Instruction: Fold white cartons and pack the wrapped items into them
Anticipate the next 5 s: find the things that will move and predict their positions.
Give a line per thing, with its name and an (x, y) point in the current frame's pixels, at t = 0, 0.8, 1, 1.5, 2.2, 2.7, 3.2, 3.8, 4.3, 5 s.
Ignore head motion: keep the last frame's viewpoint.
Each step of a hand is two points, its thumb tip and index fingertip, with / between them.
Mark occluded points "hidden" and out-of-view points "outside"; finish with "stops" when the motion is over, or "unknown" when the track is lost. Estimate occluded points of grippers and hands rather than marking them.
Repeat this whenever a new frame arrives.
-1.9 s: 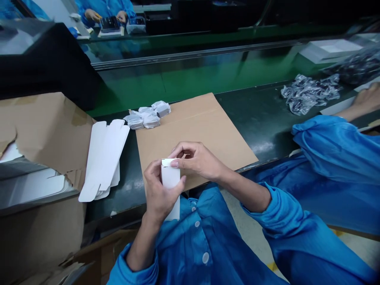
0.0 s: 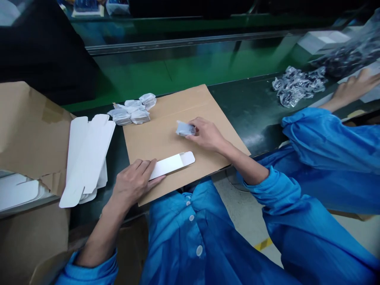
white carton: (166, 166) (163, 175) (166, 173) (172, 164) (245, 115) stops
white carton: hidden hidden hidden (93, 156) (65, 135) (160, 179) (176, 178) (175, 141) (157, 190) (159, 193)
small plastic-wrapped item: (185, 129) (188, 162) (186, 164) hidden hidden hidden hidden hidden hidden hidden
left hand: (161, 175)/(159, 163) (158, 183)/(158, 168) (162, 180)/(158, 167) (172, 173)/(165, 160) (66, 161)/(62, 156) (139, 194)/(117, 174) (152, 188)/(155, 177) (144, 180)/(121, 153) (166, 174)/(148, 157) (168, 181)/(158, 167)
right hand: (188, 137)/(188, 128) (191, 167)/(186, 157) (189, 167)/(183, 160) (184, 169)/(177, 159) (185, 140)/(180, 132) (170, 184)/(168, 179) (184, 186)/(172, 165) (181, 159)/(181, 142) (164, 173)/(152, 160) (169, 145)/(165, 148)

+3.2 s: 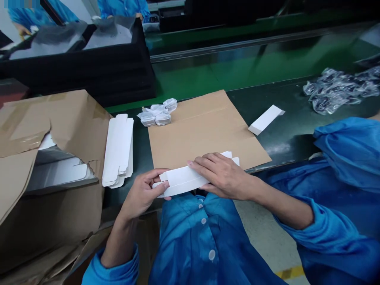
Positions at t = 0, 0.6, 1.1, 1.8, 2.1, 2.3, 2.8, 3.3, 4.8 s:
white carton: (193, 177) (193, 142) (176, 185) (177, 188) (181, 189) (179, 190) (180, 192) (178, 194) (176, 164)
small plastic-wrapped item: (170, 105) (170, 105) (170, 105) (170, 105) (170, 105) (170, 105) (170, 105) (170, 105) (200, 124)
left hand: (170, 184)/(173, 174) (165, 173)/(147, 149) (184, 172)/(169, 155) (185, 179)/(176, 165) (187, 178)/(173, 161) (188, 179)/(156, 154) (188, 180)/(164, 151) (185, 173)/(166, 150) (172, 175)/(169, 159)
right hand: (200, 185)/(189, 164) (198, 160)/(199, 143) (183, 170)/(173, 157) (188, 144)/(184, 147) (176, 166)/(177, 161) (175, 168)/(176, 165) (178, 171)/(174, 168) (178, 170)/(165, 165) (202, 131)/(198, 125)

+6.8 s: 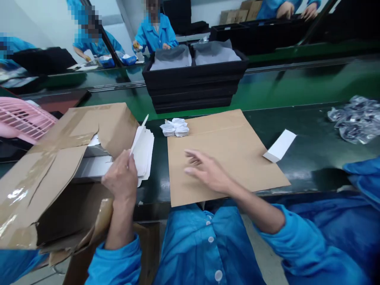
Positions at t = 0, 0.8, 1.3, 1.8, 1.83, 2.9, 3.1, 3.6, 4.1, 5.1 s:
white carton: (138, 139) (198, 191) (204, 188) (183, 174) (184, 177) (196, 197) (194, 199) (188, 183) (186, 181) (190, 185)
small plastic-wrapped item: (182, 131) (182, 131) (182, 131) (182, 131) (182, 131) (182, 131) (182, 131) (182, 131) (182, 131) (220, 178)
left hand: (138, 158)/(136, 153) (176, 192)/(183, 184) (178, 185)/(182, 181) (198, 179)/(170, 158) (198, 177)/(174, 158) (202, 192)/(178, 162) (201, 193)/(187, 165) (178, 157)/(175, 155) (178, 171)/(171, 154) (179, 191)/(183, 175)
right hand: (189, 163)/(187, 149) (207, 203)/(199, 175) (210, 194)/(202, 177) (195, 196)/(194, 170) (193, 199)/(192, 171) (194, 176)/(190, 174) (195, 186)/(189, 180) (186, 137)/(184, 128) (212, 138)/(210, 134) (228, 186)/(216, 173)

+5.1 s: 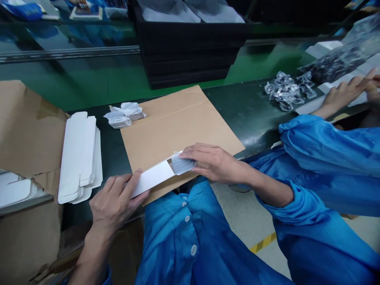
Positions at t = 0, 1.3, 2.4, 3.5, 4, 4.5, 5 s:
white carton: (151, 179) (149, 182) (142, 179) (242, 123) (242, 123) hidden hidden
white carton: hidden hidden (77, 156) (72, 148) (132, 149) (165, 175) (162, 142)
small plastic-wrapped item: (182, 163) (171, 167) (176, 166) hidden hidden hidden hidden
left hand: (144, 186)/(143, 169) (150, 194)/(148, 173) (158, 180)/(176, 173) (89, 167)/(84, 158) (150, 181)/(127, 165) (143, 181)/(145, 172) (124, 180)/(102, 156)
right hand: (192, 168)/(178, 158) (188, 168)/(179, 158) (179, 169)/(172, 163) (248, 102)/(242, 98) (137, 150)/(135, 146) (170, 184)/(158, 161) (169, 161)/(167, 143)

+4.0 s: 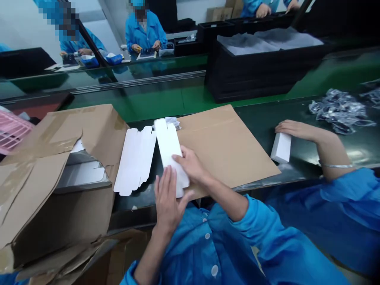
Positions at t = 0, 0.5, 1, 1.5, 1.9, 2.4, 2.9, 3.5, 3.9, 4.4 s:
white carton: (171, 156) (195, 183) (195, 154) (181, 193) (182, 194) (180, 198) (178, 193) (181, 180) (188, 171) (194, 176)
small plastic-wrapped item: (173, 126) (173, 126) (173, 126) (173, 126) (173, 126) (173, 126) (173, 126) (199, 140) (198, 137) (230, 148)
left hand: (180, 187)/(166, 169) (175, 185)/(176, 178) (165, 180)/(151, 158) (188, 182)/(179, 167) (190, 185)/(175, 168) (189, 188)/(176, 163) (183, 172)/(169, 158) (176, 154)/(169, 150) (177, 158)/(167, 143) (189, 179)/(192, 166)
right hand: (172, 158)/(171, 154) (196, 194)/(188, 170) (198, 172)/(197, 155) (190, 174)/(183, 167) (181, 172)/(183, 169) (184, 180)/(177, 176) (175, 159)/(168, 148) (209, 136)/(198, 131) (199, 143)/(198, 137) (229, 156)/(226, 143)

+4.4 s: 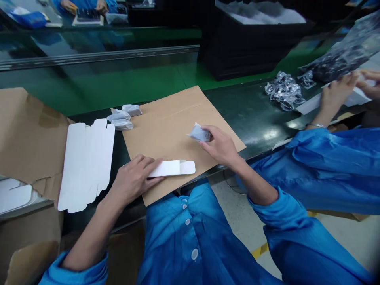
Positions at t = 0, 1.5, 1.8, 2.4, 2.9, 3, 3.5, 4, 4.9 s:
white carton: (164, 169) (238, 118) (238, 118) hidden hidden hidden hidden hidden hidden
white carton: (92, 164) (75, 151) (117, 140) (161, 180) (162, 168) (166, 138) (148, 193) (150, 193) (145, 181)
left hand: (161, 172)/(164, 157) (82, 166)/(80, 159) (123, 178)/(111, 161) (138, 184)/(144, 175) (133, 174)/(131, 165) (128, 179)/(114, 156) (162, 177)/(146, 163) (168, 181)/(137, 164) (115, 156)/(120, 154)

